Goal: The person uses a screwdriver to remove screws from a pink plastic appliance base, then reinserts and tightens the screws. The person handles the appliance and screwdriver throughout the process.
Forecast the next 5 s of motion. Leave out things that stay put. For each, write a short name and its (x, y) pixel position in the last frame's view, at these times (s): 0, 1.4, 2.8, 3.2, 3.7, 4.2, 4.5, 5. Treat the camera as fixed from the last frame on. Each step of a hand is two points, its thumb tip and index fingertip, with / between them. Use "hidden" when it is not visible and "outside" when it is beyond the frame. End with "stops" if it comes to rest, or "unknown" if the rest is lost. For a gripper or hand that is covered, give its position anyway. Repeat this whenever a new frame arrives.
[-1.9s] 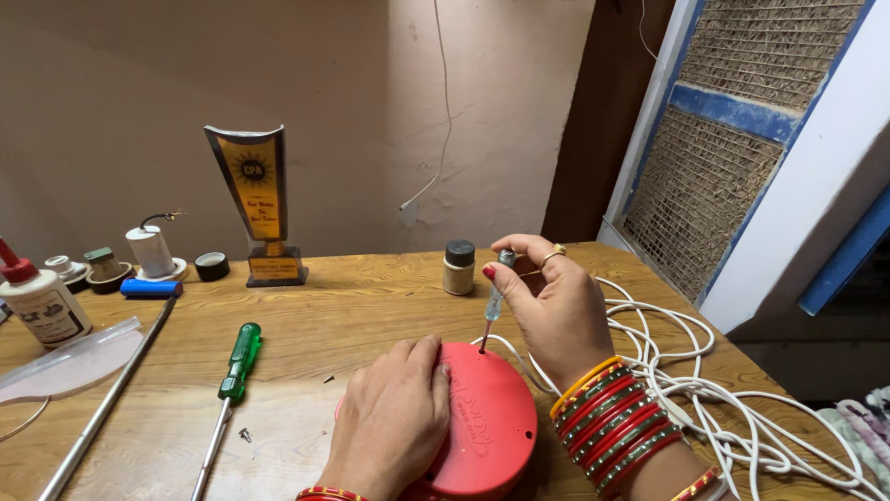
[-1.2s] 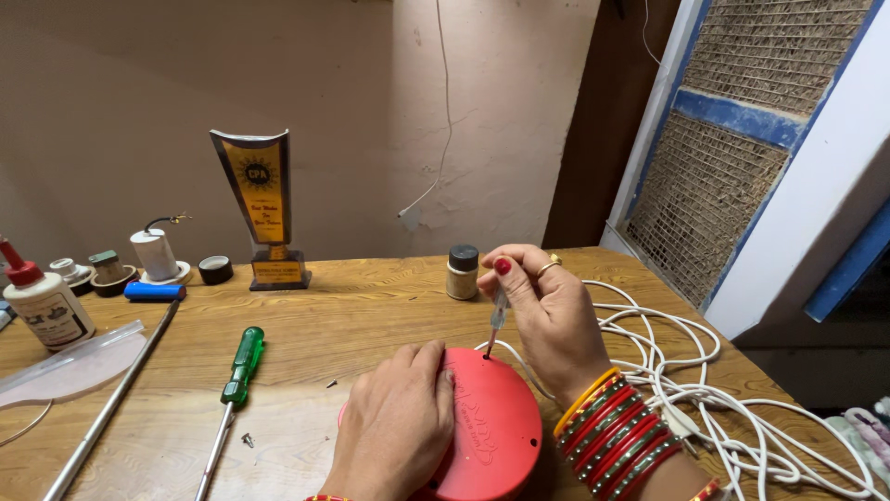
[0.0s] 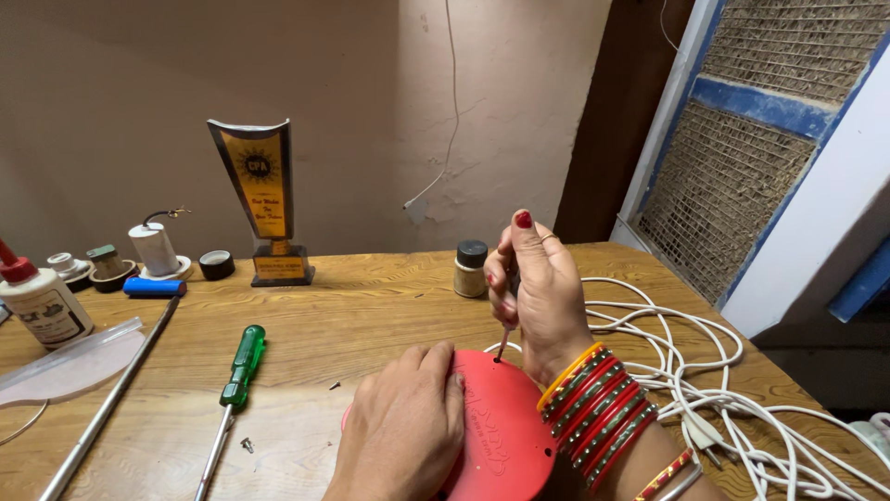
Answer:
left hand: (456, 374)/(447, 356) (457, 370)/(449, 345) (474, 384)/(451, 343) (473, 382)/(448, 341) (475, 383)/(450, 347) (474, 379)/(456, 345) (475, 388)/(454, 346) (479, 386)/(456, 348)
right hand: (528, 218)/(509, 254) (560, 189)/(530, 270) (535, 206)/(515, 253) (541, 200)/(532, 277) (557, 193)/(541, 273) (544, 190)/(538, 263) (534, 204)/(523, 253) (539, 195)/(506, 251)

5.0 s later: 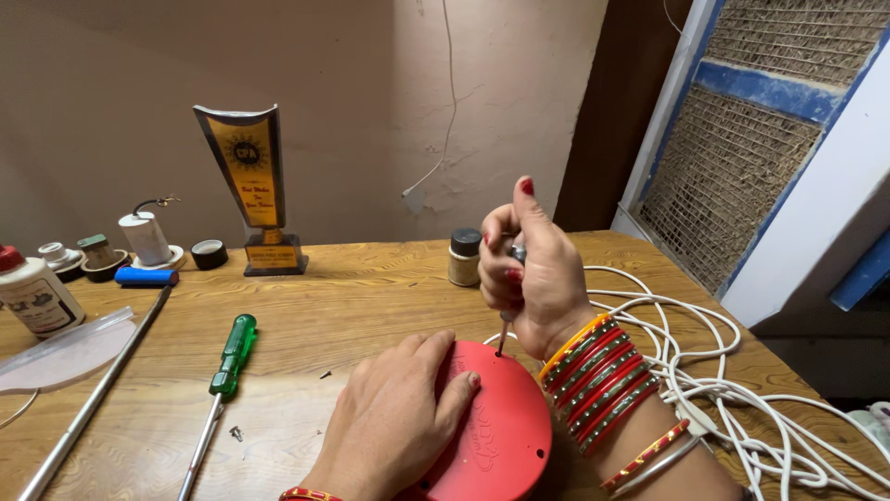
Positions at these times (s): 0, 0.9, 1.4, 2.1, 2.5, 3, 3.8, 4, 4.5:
right hand: (531, 177)/(497, 236) (474, 218)/(508, 245) (491, 238)/(527, 263) (474, 260)/(499, 252) (478, 265)/(480, 242) (498, 253)/(483, 227) (496, 264)/(503, 213) (506, 262)/(502, 219) (507, 255)/(505, 226)

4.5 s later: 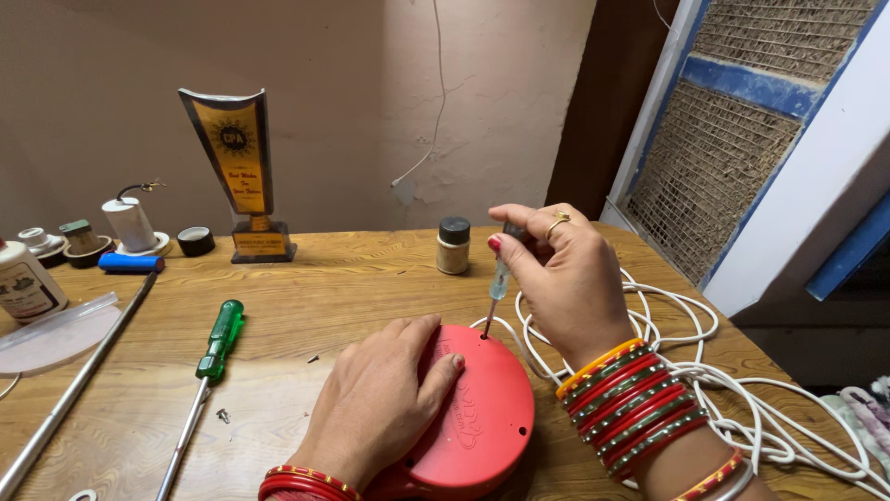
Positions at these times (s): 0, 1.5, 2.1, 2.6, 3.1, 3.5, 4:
right hand: (495, 239)/(493, 211) (492, 242)/(499, 225) (488, 248)/(488, 224) (509, 250)/(517, 197) (485, 254)/(500, 213) (491, 259)/(473, 225) (509, 254)/(521, 185)

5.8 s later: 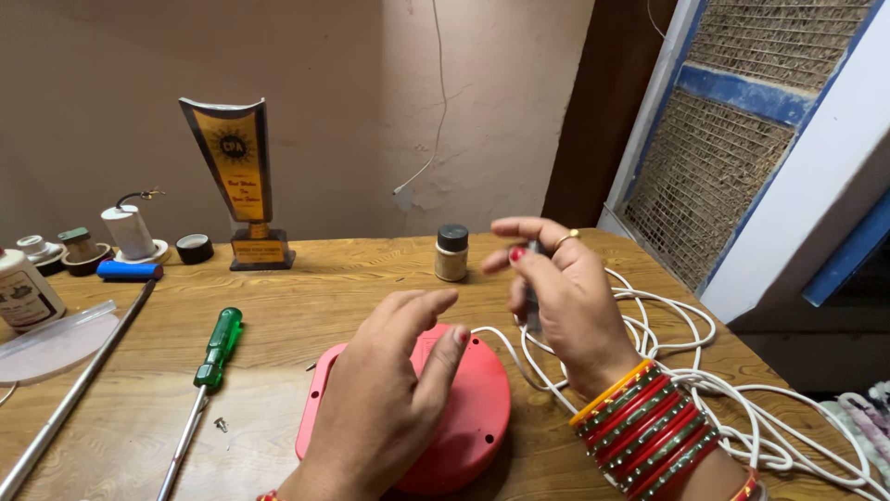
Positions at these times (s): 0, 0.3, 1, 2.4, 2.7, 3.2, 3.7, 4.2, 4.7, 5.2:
pink plastic extension cord reel: (438, 411) (438, 411) (413, 404) (416, 329) (415, 330) (420, 329) (415, 326) (419, 326) (434, 307) (431, 305)
clear-handled tester screwdriver: (533, 295) (469, 281) (373, 281) (358, 300) (366, 296) (437, 321) (449, 324) (460, 326) (467, 336) (478, 335)
left hand: (457, 337)/(446, 301) (457, 312)/(457, 280) (389, 292)/(365, 267) (346, 289)/(308, 256) (356, 288)/(322, 258) (436, 324)/(402, 282) (464, 337)/(425, 275) (466, 337)/(441, 278) (485, 348)/(458, 308) (473, 342)/(472, 279)
right hand: (517, 254)/(497, 232) (470, 230)/(447, 220) (439, 349)/(431, 349) (479, 285)/(470, 303) (479, 295)/(470, 304) (487, 303)/(451, 313) (483, 300)/(449, 313) (482, 296)/(466, 304) (494, 281)/(474, 291) (490, 283)/(475, 294)

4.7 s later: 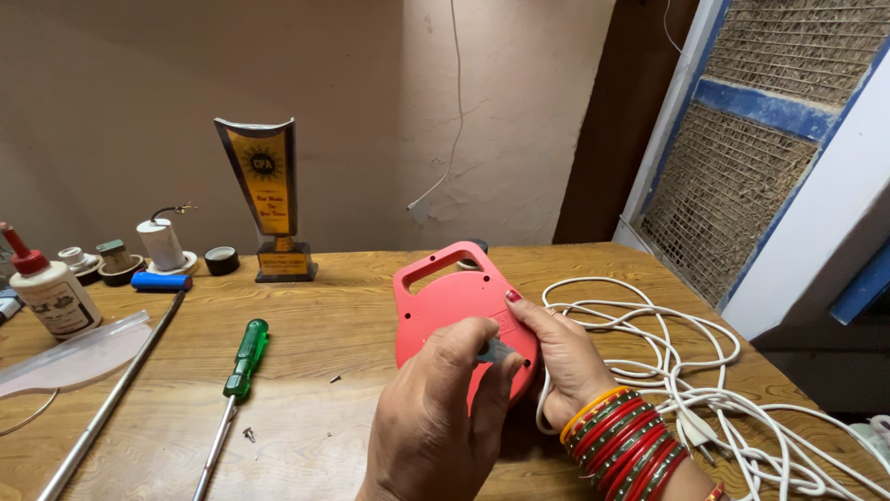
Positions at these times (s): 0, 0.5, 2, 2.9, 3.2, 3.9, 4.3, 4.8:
pink plastic extension cord reel: (463, 323) (461, 321) (482, 310) stops
clear-handled tester screwdriver: (496, 352) (508, 352) (530, 368) (538, 367) stops
left hand: (513, 364)/(488, 325) (502, 359)/(503, 298) (529, 374)/(497, 377) (531, 377)/(509, 379) (531, 368)/(495, 383) (525, 385)/(506, 391) (529, 374)/(492, 379) (506, 415)/(502, 403)
right hand: (518, 297)/(497, 306) (513, 299)/(499, 309) (523, 288)/(523, 300) (529, 282)/(522, 289) (527, 282)/(521, 290) stops

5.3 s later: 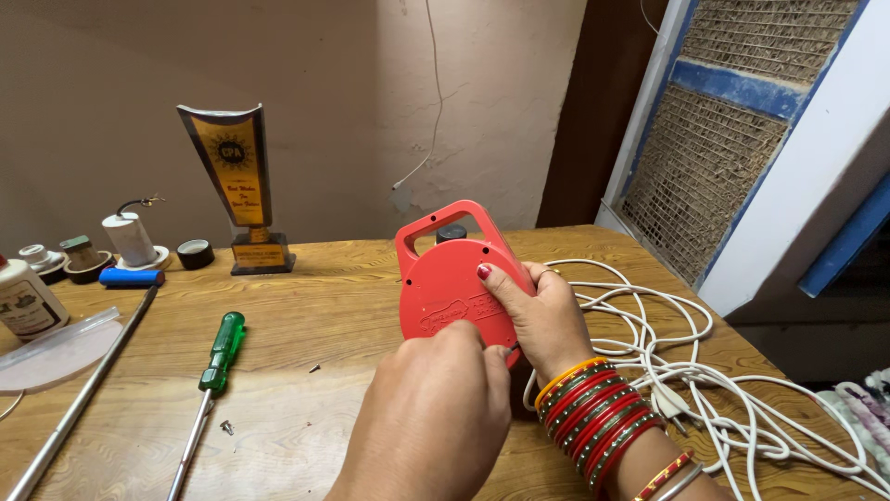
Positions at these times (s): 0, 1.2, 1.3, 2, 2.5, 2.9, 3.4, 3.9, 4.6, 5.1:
clear-handled tester screwdriver: (509, 348) (490, 361) (499, 356) (503, 354) (505, 352) hidden hidden hidden (502, 353) (489, 352)
left hand: (495, 353)/(468, 384) (477, 343)/(456, 373) (490, 353)/(470, 379) (492, 380)/(495, 355) (498, 353)/(471, 361) (500, 375)/(484, 368) (463, 372)/(492, 352) (478, 340)/(457, 379) (491, 361)/(470, 356) (488, 365)/(498, 325)

